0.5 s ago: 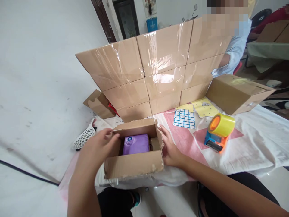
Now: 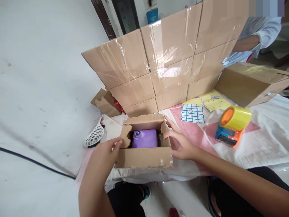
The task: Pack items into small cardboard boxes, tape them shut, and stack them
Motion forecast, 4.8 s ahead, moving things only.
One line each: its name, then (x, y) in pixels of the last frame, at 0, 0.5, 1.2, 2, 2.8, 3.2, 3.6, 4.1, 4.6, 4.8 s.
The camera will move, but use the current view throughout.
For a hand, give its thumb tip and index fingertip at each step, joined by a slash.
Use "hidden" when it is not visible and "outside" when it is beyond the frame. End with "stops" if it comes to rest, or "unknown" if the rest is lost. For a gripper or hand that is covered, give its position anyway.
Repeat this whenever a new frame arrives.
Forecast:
small cardboard box: (144, 143) (145, 140) (149, 146) (155, 138) (157, 139) (159, 140) (157, 141) (150, 149) (148, 150) (147, 153)
left hand: (121, 140)/(122, 139) (129, 130)/(120, 117) (125, 127)/(129, 128) (138, 129)/(139, 127) (153, 146)/(154, 140) (148, 141)/(148, 137) (145, 154)/(144, 156) (143, 162)/(144, 179) (144, 163)/(149, 170) (146, 165)/(151, 174)
right hand: (163, 149)/(164, 141) (170, 141)/(170, 125) (172, 147)/(164, 134) (172, 139)/(173, 117) (185, 147)/(187, 128) (188, 153)/(186, 135) (178, 149)/(176, 147) (172, 164)/(167, 170) (172, 166)/(165, 168) (172, 179)/(162, 167)

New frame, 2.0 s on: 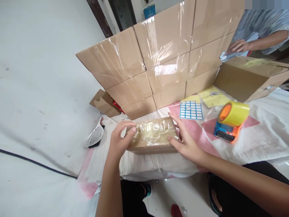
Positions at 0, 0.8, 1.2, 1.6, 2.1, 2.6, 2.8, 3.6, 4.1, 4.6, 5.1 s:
small cardboard box: (152, 136) (155, 137) (156, 138) (153, 139) (147, 147) (146, 148) (144, 150) (156, 146) (159, 158) (164, 166) (164, 167)
left hand: (136, 128)/(137, 126) (151, 144)/(152, 138) (145, 139)/(145, 136) (142, 152)/(141, 154) (141, 160)/(142, 176) (141, 161)/(147, 168) (143, 163)/(149, 172) (152, 160)/(150, 171) (152, 159)/(150, 168) (160, 165)/(154, 172) (157, 163)/(148, 172)
right hand: (169, 136)/(170, 115) (183, 144)/(184, 125) (185, 150)/(183, 133) (175, 146)/(172, 144) (169, 161)/(164, 167) (169, 163)/(161, 165) (168, 175)/(159, 164) (156, 162)/(165, 176) (158, 158)/(169, 172) (158, 169)/(176, 176) (158, 158)/(169, 172)

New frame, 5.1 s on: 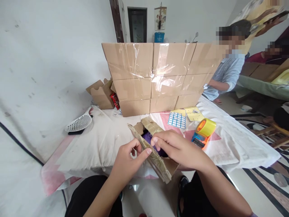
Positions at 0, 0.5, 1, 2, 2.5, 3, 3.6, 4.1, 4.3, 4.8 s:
small cardboard box: (154, 149) (158, 147) (157, 147) (161, 147) (157, 151) (156, 150) (154, 149) (152, 148) stops
left hand: (148, 148)/(139, 155) (151, 144)/(154, 141) (152, 143)/(152, 146) (157, 124)/(159, 129) (155, 127)/(151, 134) (154, 129)/(150, 134) (152, 126)/(145, 133) (145, 121)/(140, 128) (150, 129)/(142, 131) (146, 122)/(142, 130)
right hand: (153, 138)/(159, 151) (168, 142)/(164, 134) (167, 148)/(163, 129) (174, 129)/(166, 133) (164, 128)/(166, 135) (152, 137)/(155, 135) (153, 134)/(156, 139) (154, 135)/(157, 139) (152, 134)/(156, 139) (153, 133)/(155, 137)

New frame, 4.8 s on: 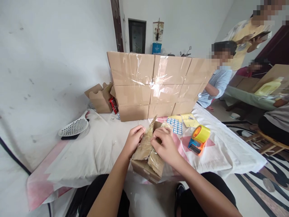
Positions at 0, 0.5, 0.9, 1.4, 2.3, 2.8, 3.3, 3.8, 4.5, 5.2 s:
small cardboard box: (150, 154) (157, 160) (152, 159) (153, 159) (151, 154) (150, 140) (156, 152) (157, 161) (156, 141) (157, 154)
scrap of old clear tape: (145, 129) (100, 109) (100, 118) (101, 119) hidden hidden hidden hidden hidden hidden
left hand: (146, 128)/(142, 136) (100, 111)/(100, 120) (111, 126)/(110, 125) (113, 128)/(109, 123) (115, 113)/(113, 115) (117, 115)/(119, 115) (115, 112)/(115, 111) (115, 113)/(115, 112) (119, 114)/(116, 114) (117, 121)/(117, 121)
right hand: (153, 139)/(156, 143) (160, 149)/(168, 152) (154, 146)/(158, 150) (152, 146)/(156, 150) (148, 145)/(152, 149) (141, 151)/(145, 149) (149, 139)/(153, 148) (154, 142)/(157, 151) (154, 138)/(157, 144) (157, 140)/(160, 148)

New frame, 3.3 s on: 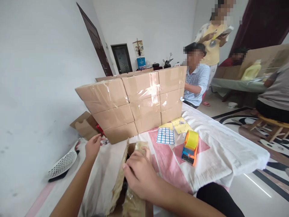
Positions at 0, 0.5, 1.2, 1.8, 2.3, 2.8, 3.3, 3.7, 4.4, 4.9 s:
small cardboard box: (132, 181) (132, 189) (130, 171) (132, 183) (129, 179) (129, 182) (129, 174) (127, 175) (128, 175) (130, 168)
left hand: (100, 138)/(101, 136) (101, 139)/(101, 138) (108, 137)/(106, 138) (105, 147)/(104, 147) (101, 136)/(101, 137) (116, 175)/(123, 159) (115, 161)/(121, 157) (124, 181)/(133, 174) (140, 178)/(136, 183) (136, 180)/(137, 186)
right hand: (124, 167)/(129, 177) (128, 169)/(131, 180) (128, 165)/(131, 171) (131, 166)/(134, 176) (128, 167)/(129, 173) (125, 177)/(122, 176) (137, 177)/(126, 168) (137, 171)/(133, 164) (145, 180)/(147, 185) (148, 189)/(142, 188)

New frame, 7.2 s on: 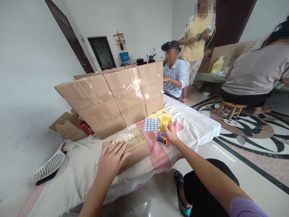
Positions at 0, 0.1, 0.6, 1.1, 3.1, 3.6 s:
tape dispenser with yellow roll: (164, 130) (163, 128) (157, 136) (169, 123) (166, 142) (174, 128)
fresh strip of clear tape: hidden hidden (155, 145) (165, 145) (164, 161) (144, 161)
left hand: (128, 152)/(128, 144) (130, 153)/(133, 147) (156, 146)/(156, 155) (166, 154)/(165, 160) (164, 161)/(166, 165) (145, 159)/(146, 162)
right hand: (163, 123)/(162, 125) (165, 120)/(162, 121) (162, 125)/(162, 137) (177, 108)/(173, 119) (165, 126)/(165, 129) (179, 111)/(175, 117)

